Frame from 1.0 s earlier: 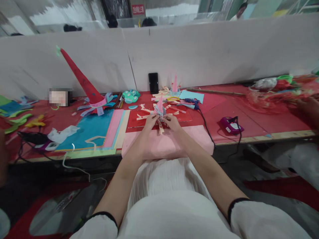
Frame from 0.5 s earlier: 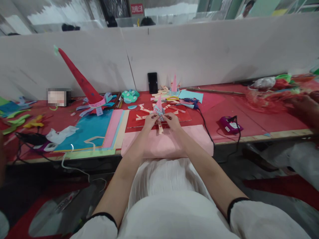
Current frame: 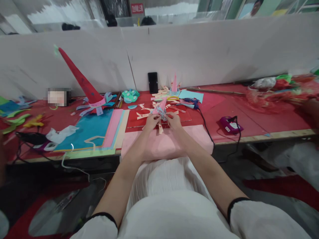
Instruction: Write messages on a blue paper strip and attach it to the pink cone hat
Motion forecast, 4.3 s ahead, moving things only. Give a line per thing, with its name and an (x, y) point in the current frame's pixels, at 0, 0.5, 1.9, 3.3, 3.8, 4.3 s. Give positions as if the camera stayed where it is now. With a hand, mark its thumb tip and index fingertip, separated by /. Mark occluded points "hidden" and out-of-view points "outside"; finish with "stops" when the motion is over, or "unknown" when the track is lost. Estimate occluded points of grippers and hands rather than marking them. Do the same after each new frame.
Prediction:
left hand: (159, 113)/(158, 110) (162, 116)/(164, 113) (160, 119)/(163, 117) (159, 118)/(158, 117) unknown

